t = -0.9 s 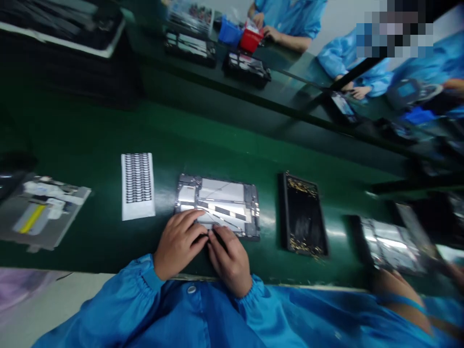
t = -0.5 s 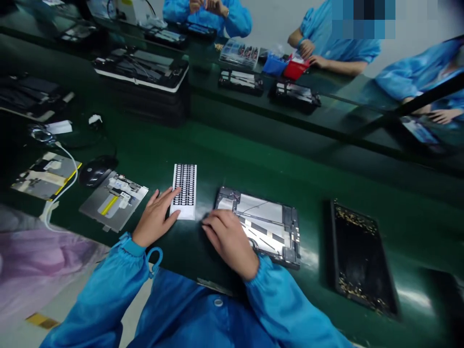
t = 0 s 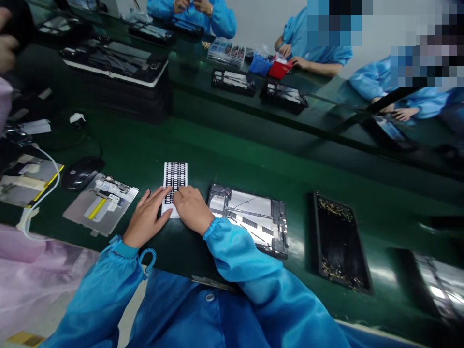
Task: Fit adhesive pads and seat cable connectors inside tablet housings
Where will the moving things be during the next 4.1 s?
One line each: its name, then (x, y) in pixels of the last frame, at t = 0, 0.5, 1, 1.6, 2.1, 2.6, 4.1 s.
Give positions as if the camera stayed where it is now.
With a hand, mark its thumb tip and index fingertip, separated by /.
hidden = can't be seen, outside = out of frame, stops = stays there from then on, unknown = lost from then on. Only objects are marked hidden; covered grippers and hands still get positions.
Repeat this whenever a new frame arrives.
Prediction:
small black adhesive pad: hidden (278, 246) (273, 238) (272, 238) (273, 240) (273, 241) (275, 242)
left hand: (171, 209)/(173, 189) (212, 226)/(217, 219) (262, 244)/(264, 245) (264, 244)/(264, 245) (271, 244)/(269, 247) stops
right hand: (176, 202)/(176, 202) (278, 261)/(274, 259) (279, 250)/(272, 249) (277, 248)/(270, 247) (279, 250)/(272, 247) (279, 249)/(272, 247) (281, 250)/(277, 247)

